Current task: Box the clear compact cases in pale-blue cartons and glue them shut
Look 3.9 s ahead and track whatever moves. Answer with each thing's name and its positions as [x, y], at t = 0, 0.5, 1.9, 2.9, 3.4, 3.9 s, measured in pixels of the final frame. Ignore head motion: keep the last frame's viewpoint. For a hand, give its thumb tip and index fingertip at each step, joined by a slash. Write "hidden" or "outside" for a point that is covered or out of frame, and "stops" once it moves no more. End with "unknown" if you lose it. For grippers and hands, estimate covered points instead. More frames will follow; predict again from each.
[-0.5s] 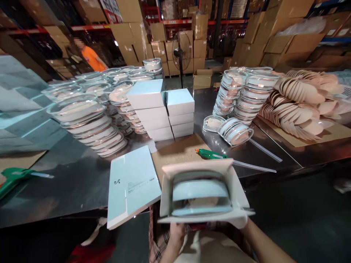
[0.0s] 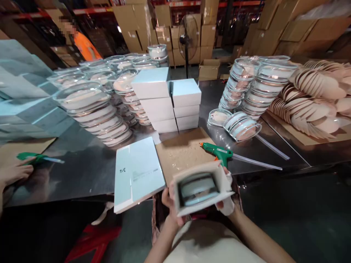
pale-blue carton: hidden [203, 194] [197, 191] [196, 193] [195, 194] [198, 201]
green hot glue gun: [219, 153] [219, 153] [235, 173] [235, 177] [223, 155] [220, 153]

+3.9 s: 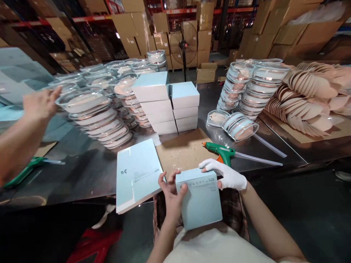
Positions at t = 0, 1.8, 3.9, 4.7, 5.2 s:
pale-blue carton: [200, 199] [183, 83] stops
pale-blue carton: [138, 172] [140, 171] [199, 189] [199, 197] [200, 194]
green hot glue gun: [222, 152] [222, 152] [222, 152] [222, 151] [229, 181]
left hand: [183, 183]/[168, 172] [128, 175]/[116, 175] [189, 201]/[187, 186] [193, 192]/[190, 188] [194, 183]/[190, 180]
right hand: [217, 188]/[203, 174] [201, 131]/[199, 124] [215, 196]/[209, 179] [224, 164]/[226, 163] [220, 188]/[219, 184]

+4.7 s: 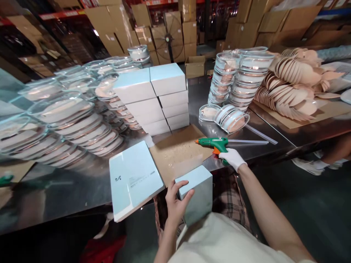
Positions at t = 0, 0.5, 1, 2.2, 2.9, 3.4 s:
pale-blue carton: [196, 193] [196, 190] [198, 190] [200, 201] [185, 195] [183, 189]
green hot glue gun: [216, 145] [223, 173] [212, 180] [214, 146] stops
left hand: [190, 189]/[186, 185] [190, 180]/[186, 177] [194, 182]/[190, 178] [182, 184]/[171, 177] [162, 185]/[156, 184] [148, 186]/[146, 186]
right hand: [218, 157]/[220, 156] [215, 182]/[214, 178] [210, 190]/[214, 189] [209, 176]/[197, 172] [226, 134]/[229, 119] [238, 124]/[230, 114]

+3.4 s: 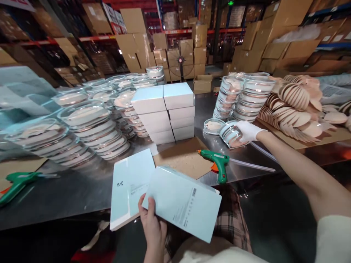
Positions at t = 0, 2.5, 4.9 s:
pale-blue carton: [183, 202] [205, 205] [193, 200]
clear compact case: [237, 137] [205, 206] hidden
left hand: [149, 195]/[146, 195] [188, 236]/[185, 210] [181, 192]/[178, 190]
right hand: [241, 140]/[234, 129] [213, 205]/[209, 186] [221, 171]/[218, 175]

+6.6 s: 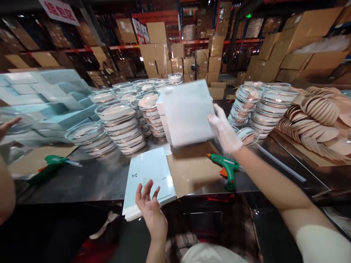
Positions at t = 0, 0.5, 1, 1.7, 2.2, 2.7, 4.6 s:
pale-blue carton: [188, 113] [177, 101] [169, 90] stops
pale-blue carton: [149, 178] [149, 178] [145, 181] [202, 233] [212, 203] [207, 204] [210, 214]
green hot glue gun: [226, 164] [226, 164] [226, 164] [226, 164] [226, 164] [226, 164] [234, 192]
left hand: [153, 195]/[142, 183] [129, 198]/[124, 194] [140, 183]/[127, 181] [190, 255]/[191, 202] [201, 221]/[192, 199] [194, 218]/[195, 206] [207, 196]/[202, 191]

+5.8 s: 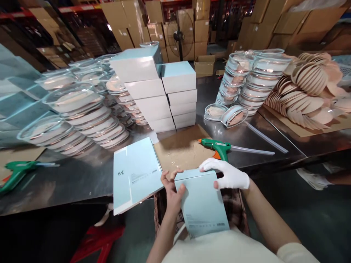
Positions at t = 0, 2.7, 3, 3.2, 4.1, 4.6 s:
pale-blue carton: [202, 203] hidden [198, 186] [201, 187] [198, 189] [200, 191]
green hot glue gun: [218, 147] [218, 147] [218, 147] [218, 147] [231, 150] [211, 186]
clear compact case: [235, 115] hidden [196, 180] hidden hidden hidden

